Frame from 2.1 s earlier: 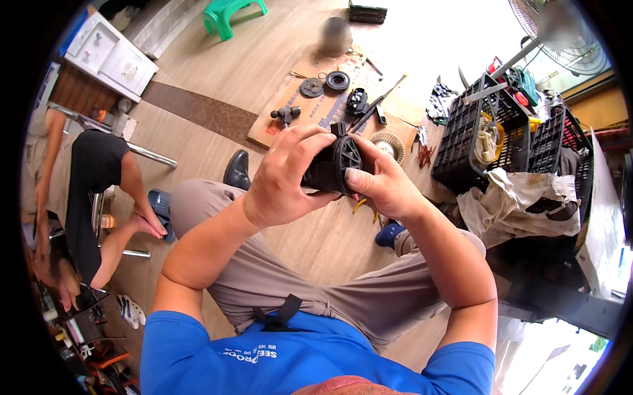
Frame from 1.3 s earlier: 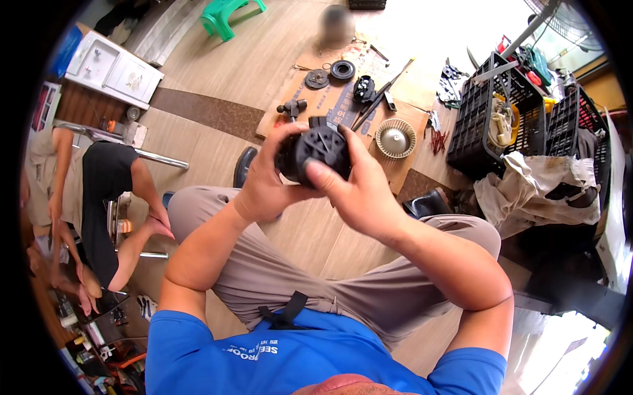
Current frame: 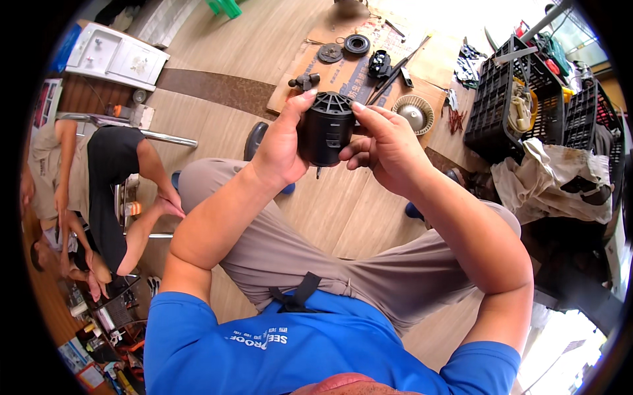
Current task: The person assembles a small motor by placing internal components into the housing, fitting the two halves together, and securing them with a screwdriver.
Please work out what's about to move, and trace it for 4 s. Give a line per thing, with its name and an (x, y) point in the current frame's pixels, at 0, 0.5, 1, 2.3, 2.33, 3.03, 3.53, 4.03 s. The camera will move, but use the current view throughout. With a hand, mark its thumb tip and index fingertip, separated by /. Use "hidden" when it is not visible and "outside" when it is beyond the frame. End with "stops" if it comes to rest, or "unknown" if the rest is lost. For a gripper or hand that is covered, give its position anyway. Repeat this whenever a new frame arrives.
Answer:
black cylindrical motor with ribbed end cap: (325, 128) (322, 122) (327, 161) (321, 144) (322, 144) (327, 150) (357, 104) (326, 79)
left hand: (301, 92)/(340, 103) (299, 127)/(309, 86) (334, 194)/(315, 126) (301, 180)/(313, 105) (301, 180)/(313, 106) (313, 191)/(325, 107) (279, 66)/(326, 60) (287, 38)/(338, 33)
right hand: (357, 104)/(344, 115) (369, 102)/(344, 109) (369, 146)/(321, 109) (344, 128)/(317, 113) (343, 129)/(318, 114) (352, 132)/(329, 116) (394, 75)/(342, 77) (351, 66)/(344, 42)

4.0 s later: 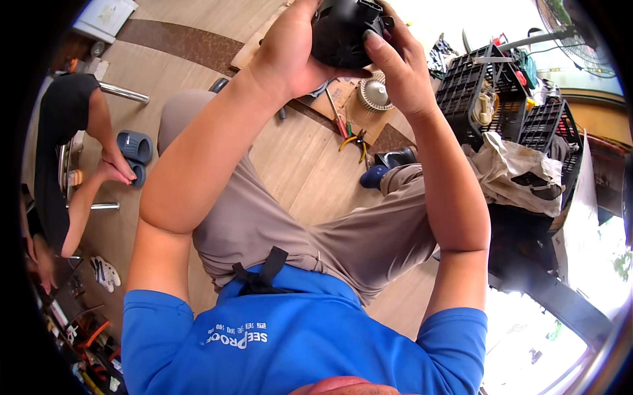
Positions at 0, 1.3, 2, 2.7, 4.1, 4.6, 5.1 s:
black cylindrical motor with ribbed end cap: (347, 32) outside outside (251, 7) (249, 8) outside outside
round dark plastic flange housing: (316, 87) (300, 76) (300, 65) stops
right hand: (381, 27)/(368, 5) (307, 93)/(312, 92) (336, 92)/(339, 90) (326, 87)/(331, 85) (336, 89)/(336, 91) (316, 44)/(312, 47) (293, 7)/(291, 21)

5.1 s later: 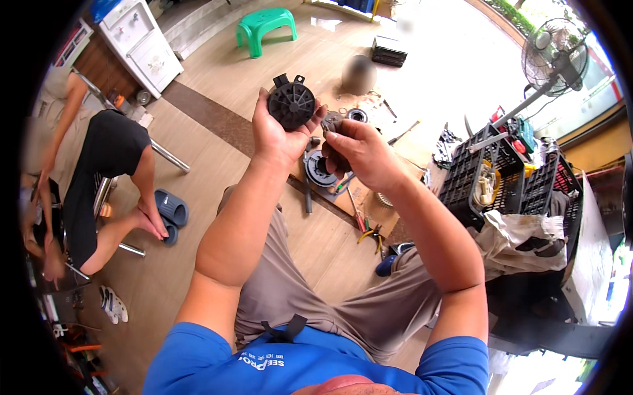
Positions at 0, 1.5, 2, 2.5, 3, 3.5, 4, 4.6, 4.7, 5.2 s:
black cylindrical motor with ribbed end cap: (291, 104) (323, 108) (325, 112) (337, 123) (336, 129) (346, 137) (331, 126) (285, 103) (282, 103) (271, 102)
thin metal screw: (326, 122) (342, 123) (341, 122) hidden hidden hidden (338, 138) (299, 120) (297, 119) (286, 115)
thin metal screw: hidden hidden hidden (348, 119) hidden hidden hidden (279, 90) (275, 90) (266, 91)
left hand: (262, 93)/(297, 87) (292, 90)/(317, 88) (294, 94)/(323, 89) (316, 107)/(339, 104) (327, 105)/(332, 107) (331, 107)/(345, 113) (306, 94)/(325, 92) (260, 89)/(286, 83) (257, 90)/(282, 83) (240, 88)/(268, 81)
right hand: (326, 133)/(324, 143) (339, 130)/(345, 129) (341, 130)/(345, 127) (354, 125)/(356, 119) (352, 128)/(358, 123) (350, 117)/(356, 120) (371, 115)/(371, 124) (359, 225)/(361, 219) stops

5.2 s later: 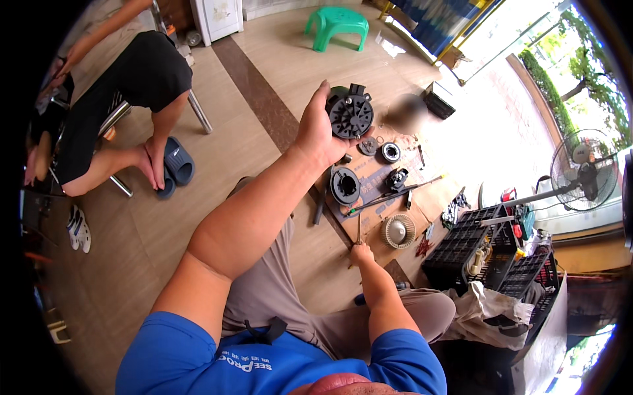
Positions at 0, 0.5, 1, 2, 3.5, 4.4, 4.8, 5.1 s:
black cylindrical motor with ribbed end cap: (349, 114) (353, 103) (352, 101) (364, 108) (345, 117) (362, 137) stops
long red-handled screwdriver: (359, 238) (373, 234) (430, 185) (436, 195) (469, 216) (426, 203) stops
thin metal screw: (358, 133) (368, 129) hidden hidden (357, 134) (369, 163) hidden hidden
thin metal screw: (349, 101) (362, 106) hidden hidden hidden (375, 132) (379, 135) (383, 138)
left hand: (325, 85)/(355, 92) (315, 73)/(357, 81) (307, 80)/(344, 79) (324, 78)/(360, 79) (343, 84)/(367, 90) (360, 112)/(367, 114) (367, 116)/(361, 115) (374, 121)/(357, 116)
right hand: (353, 254)/(355, 249) (374, 241)/(373, 236) (439, 220)/(446, 206) (440, 208)/(442, 200) (471, 236)/(481, 221) (445, 240)/(454, 229) stops

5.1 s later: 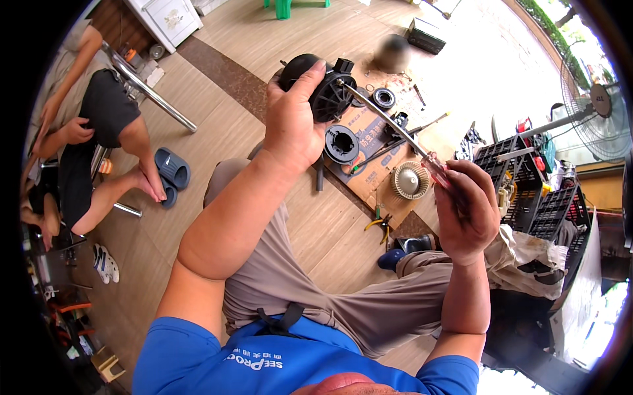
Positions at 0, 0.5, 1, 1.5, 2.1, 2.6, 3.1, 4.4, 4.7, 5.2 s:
black cylindrical motor with ribbed end cap: (318, 89) (313, 82) (311, 76) (308, 75) (318, 84) (337, 102) (335, 98) (331, 98) (332, 98) (331, 92)
long red-handled screwdriver: (414, 144) (416, 146) (421, 141) (418, 140) (417, 137) (430, 139) (430, 143) (420, 145) (422, 151) (416, 151)
thin metal screw: (340, 82) (342, 84) (348, 84) (348, 85) (345, 84) (361, 96) (362, 97) (355, 96) hidden hidden
left hand: (319, 66)/(306, 67) (304, 59)/(294, 60) (298, 63)/(282, 58) (302, 65)/(278, 55) (300, 69)/(297, 67) (320, 80)/(322, 84) (329, 79)/(312, 79) (320, 79)/(306, 81) (331, 68)/(312, 82) (343, 74)/(316, 74)
right hand: (440, 184)/(449, 170) (442, 186)/(448, 173) (446, 181)/(463, 168) (445, 179)/(456, 164) (453, 177)/(462, 165) (471, 174)/(482, 158) (466, 175)/(479, 156) (450, 179)/(460, 168) (440, 184)/(449, 173) (437, 186)/(445, 175)

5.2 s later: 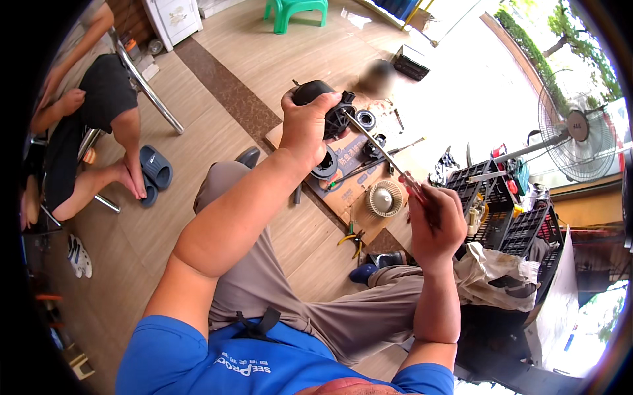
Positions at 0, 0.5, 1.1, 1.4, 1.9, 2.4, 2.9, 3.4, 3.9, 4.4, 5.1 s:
right hand: (413, 198)/(420, 189) (419, 198)/(432, 187) (433, 197)/(441, 186) (429, 198)/(440, 186) (430, 197)/(442, 183) (427, 192)/(441, 176) (422, 198)/(443, 179) (426, 200)/(443, 183) (428, 198)/(444, 182) (429, 192)/(440, 178) (428, 196)/(437, 184)

